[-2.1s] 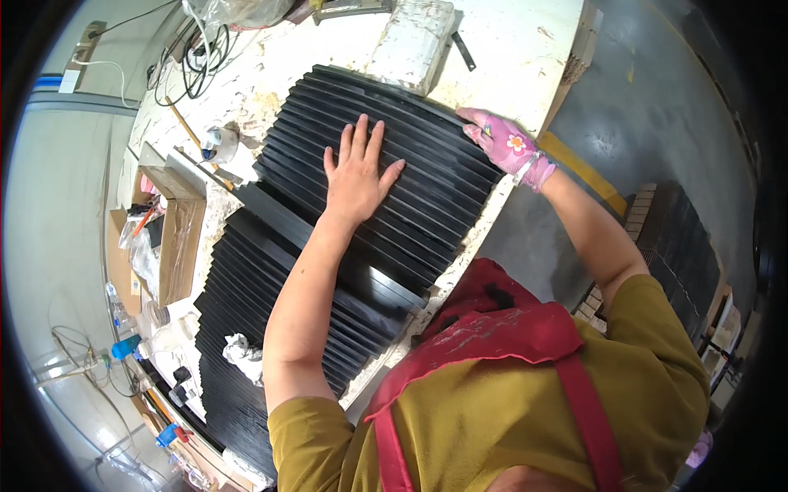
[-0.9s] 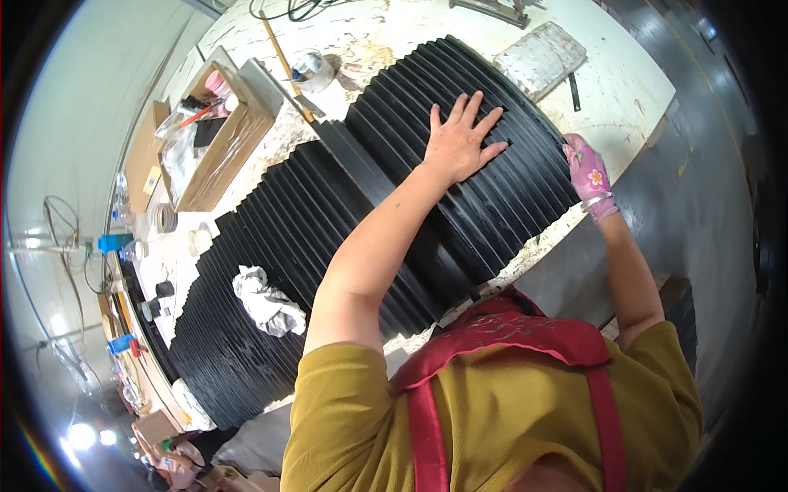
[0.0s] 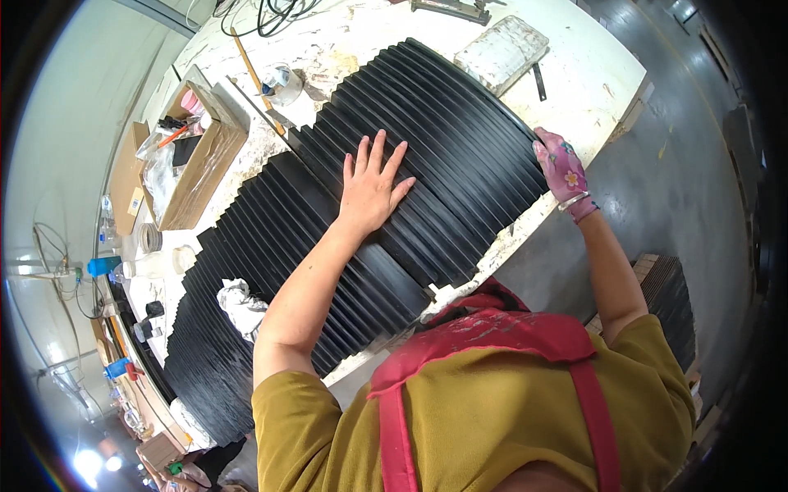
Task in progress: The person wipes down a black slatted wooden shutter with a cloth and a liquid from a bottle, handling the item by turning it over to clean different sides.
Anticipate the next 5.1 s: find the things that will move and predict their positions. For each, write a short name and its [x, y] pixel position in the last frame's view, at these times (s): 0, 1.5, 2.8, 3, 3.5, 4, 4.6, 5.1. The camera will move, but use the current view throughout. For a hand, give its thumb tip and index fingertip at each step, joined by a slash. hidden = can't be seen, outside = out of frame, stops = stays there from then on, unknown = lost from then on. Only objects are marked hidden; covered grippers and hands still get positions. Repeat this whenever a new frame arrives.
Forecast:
stained white cloth: [243, 307] [243, 307] [355, 258] [478, 153] [474, 164] stops
row of black wooden slats: [345, 228] [395, 219] [288, 319] [320, 266] [327, 269] [341, 257] stops
left hand: [410, 182]/[402, 143] [470, 90]/[454, 54] [306, 339]/[270, 299] [287, 293]/[271, 265] [301, 248]/[287, 215] [303, 131]/[290, 129] [303, 129]/[291, 128] [296, 135]/[283, 138]
right hand: [536, 146]/[542, 126] [525, 126]/[525, 126] [383, 231]/[371, 214] [474, 132]/[488, 99] [423, 280]/[427, 247] [450, 317]/[458, 297] [445, 305]/[451, 290] [446, 307]/[451, 298]

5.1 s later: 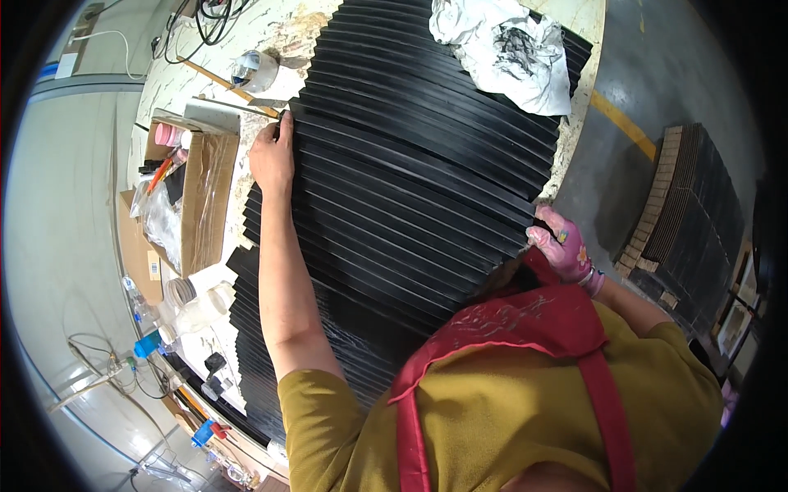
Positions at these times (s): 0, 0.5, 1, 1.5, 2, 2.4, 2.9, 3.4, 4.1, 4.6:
row of black wooden slats: [388, 221] [395, 228] [395, 229] [388, 234] [382, 251] [361, 275] [351, 296] [332, 304] [341, 331] [330, 329]
left hand: [289, 114]/[277, 127] [292, 110]/[278, 124] [287, 116]/[274, 128] [283, 127]/[277, 125] [278, 157]/[267, 166] [282, 215]/[247, 198] [343, 268]/[301, 249] [252, 277]/[226, 270] [252, 301]/[232, 286] [305, 321]/[278, 301]
right hand: [531, 231]/[529, 220] [528, 216]/[534, 225] [520, 221]/[530, 224] [519, 221]/[530, 221] [509, 246]/[497, 207] [504, 247]/[494, 203] [483, 260]/[464, 220] [441, 373]/[405, 364] [434, 379]/[419, 369] [433, 342]/[418, 328]

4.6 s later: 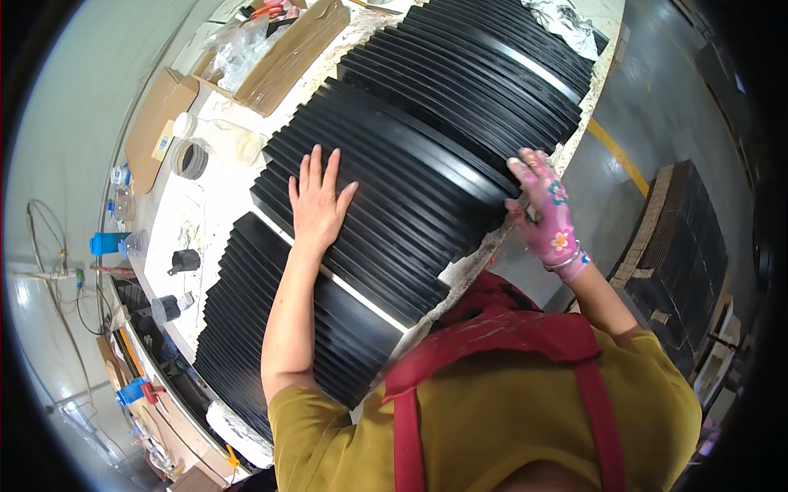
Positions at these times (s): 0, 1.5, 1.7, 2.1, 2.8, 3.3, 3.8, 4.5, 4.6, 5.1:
row of black wooden slats: [388, 191] [440, 135] [447, 141] [442, 143] [403, 176] [395, 194] [368, 228] [323, 291] [324, 291] [295, 330]
left hand: [353, 186]/[334, 152] [374, 32]/[360, 37] [393, 27]/[376, 34] [382, 37]/[366, 26] [306, 108]/[293, 100] [307, 119]/[295, 128] [232, 242]/[207, 230] [259, 304]/[234, 304] [264, 302]/[238, 296] [261, 389]/[240, 388]
right hand: [512, 202]/[511, 163] [546, 168]/[548, 173] [549, 154]/[557, 153] [549, 158]/[550, 160] [499, 243]/[510, 228] [482, 246]/[494, 233] [477, 285]/[481, 257] [411, 301]/[386, 270] [410, 299]/[385, 269] [395, 294]/[380, 260]

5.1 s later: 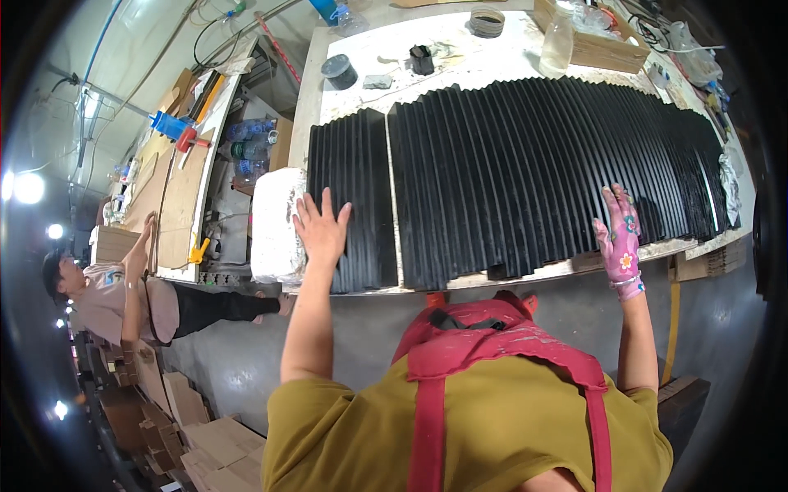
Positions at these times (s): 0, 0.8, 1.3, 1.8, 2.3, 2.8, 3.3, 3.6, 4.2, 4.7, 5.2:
row of black wooden slats: [492, 178] [475, 187] [454, 188] [461, 183] [438, 189] [458, 189] [485, 186] [488, 187] [490, 187] [527, 182] [552, 179]
left hand: [348, 208]/[323, 190] [320, 137]/[309, 117] [371, 117]/[365, 110] [361, 117]/[354, 116] [389, 111]/[384, 106] [412, 109]/[403, 102] [438, 103]/[431, 95] [459, 91]/[454, 79] [455, 94]/[455, 90] [481, 92]/[476, 86] [509, 82]/[500, 80]
right hand: [596, 220]/[607, 190] [461, 293]/[464, 251] [347, 296]/[329, 269] [338, 298]/[323, 266] [394, 309]/[404, 280] [411, 306]/[432, 284] [417, 295]/[467, 286] [437, 289]/[460, 283] [464, 282]/[466, 286] [496, 284]/[493, 293] [525, 272]/[519, 282]

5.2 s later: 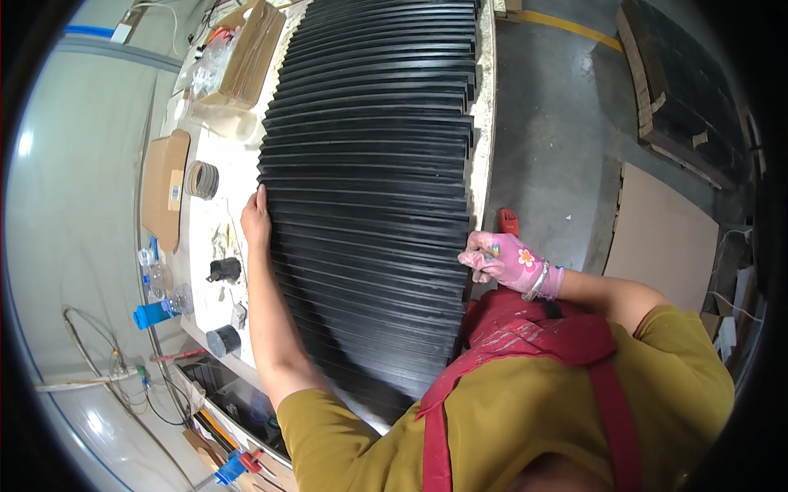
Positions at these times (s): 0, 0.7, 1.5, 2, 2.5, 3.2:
row of black wooden slats: [369, 178] [370, 148] [375, 79] [383, 66] [388, 58] [394, 46]
left hand: [260, 187]/[259, 190] [272, 129]/[262, 132] [273, 90]/[266, 96] [277, 70]/[274, 75] [296, 39]/[287, 43] [320, 6]/[305, 6]
right hand: [463, 258]/[472, 264] [467, 163]/[483, 159] [460, 94]/[467, 81] [449, 21]/[472, 2] [466, 12]/outside [460, 2]/outside

